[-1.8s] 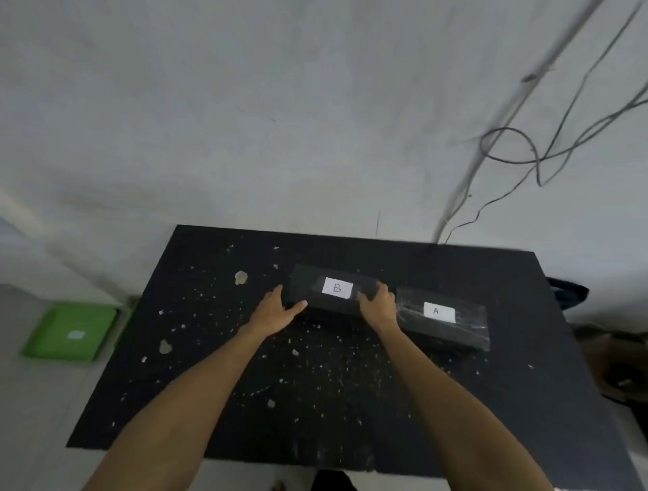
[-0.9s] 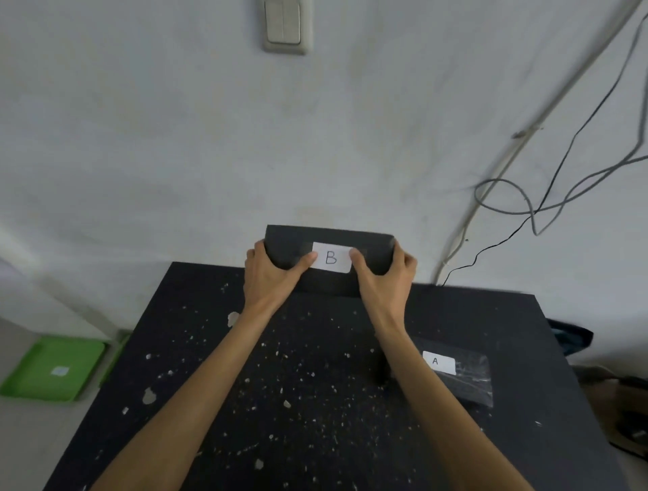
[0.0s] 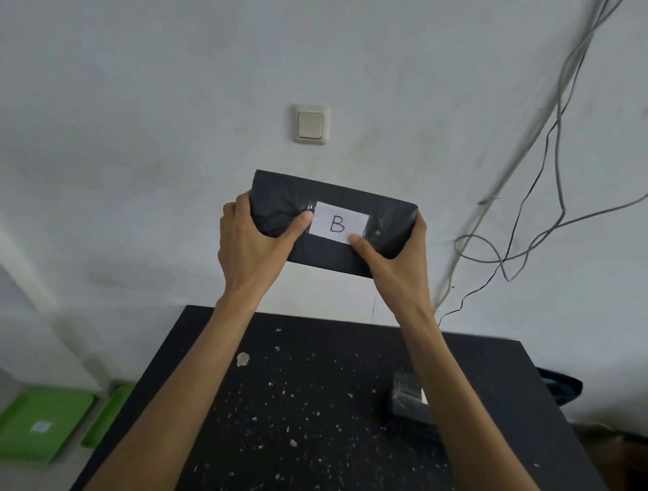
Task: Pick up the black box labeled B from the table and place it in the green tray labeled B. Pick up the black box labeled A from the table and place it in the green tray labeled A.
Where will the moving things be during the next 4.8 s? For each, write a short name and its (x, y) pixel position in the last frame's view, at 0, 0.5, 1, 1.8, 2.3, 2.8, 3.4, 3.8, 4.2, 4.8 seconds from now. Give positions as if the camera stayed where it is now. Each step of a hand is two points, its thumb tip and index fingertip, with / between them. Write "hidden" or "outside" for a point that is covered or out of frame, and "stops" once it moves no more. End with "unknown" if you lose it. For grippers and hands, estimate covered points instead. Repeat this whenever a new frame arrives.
black box labeled B: (335, 224) (226, 286) (26, 393) outside outside (14, 407) (51, 407) (28, 402) (34, 405) (34, 405)
left hand: (308, 211)/(257, 191) (193, 284)/(150, 287) outside outside outside outside (9, 406)/(10, 401) outside outside outside
right hand: (352, 233)/(401, 204) (237, 288)/(270, 257) (35, 379)/(84, 340) outside outside outside/(21, 395) (40, 405)/(57, 401) (16, 394)/(34, 389) outside outside

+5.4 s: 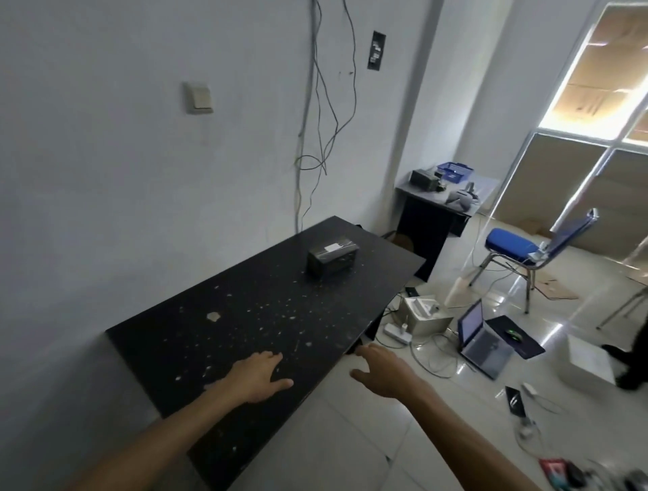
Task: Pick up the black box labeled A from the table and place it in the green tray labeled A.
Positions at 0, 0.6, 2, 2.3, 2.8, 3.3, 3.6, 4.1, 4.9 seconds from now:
black box labeled A: (332, 257) (332, 257) (325, 214) (333, 172) (352, 130) (321, 164) (282, 196) (196, 332) outside
left hand: (293, 380)/(280, 352) (332, 271)/(318, 267) (330, 202)/(308, 213) (339, 162)/(310, 165) (353, 123)/(321, 123) (322, 156)/(298, 162) (281, 191)/(260, 203) (201, 321)/(175, 348) outside
right hand: (349, 372)/(351, 352) (365, 271)/(368, 273) (339, 200)/(346, 203) (350, 159)/(354, 158) (376, 116)/(378, 112) (346, 152)/(345, 139) (323, 183)/(307, 156) (241, 309)/(203, 266) outside/(86, 448)

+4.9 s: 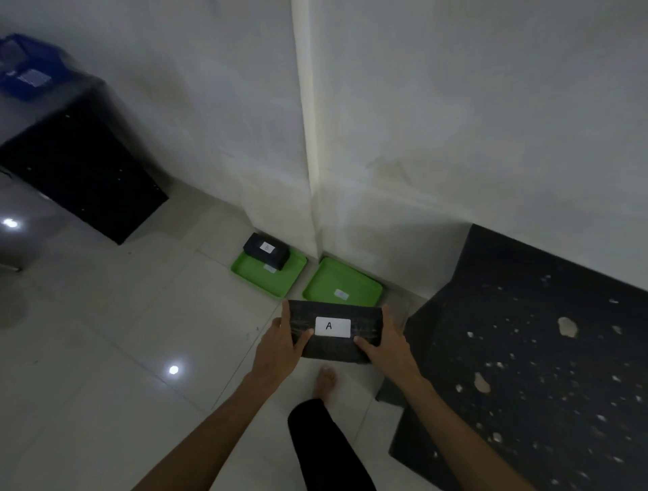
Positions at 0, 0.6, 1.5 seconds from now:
black box labeled A: (334, 331) (325, 281) (339, 274)
left hand: (310, 328)/(283, 297) (314, 279)/(307, 260) (330, 278)/(327, 259)
right hand: (353, 337)/(384, 305) (336, 283)/(354, 275) (348, 280)/(362, 274)

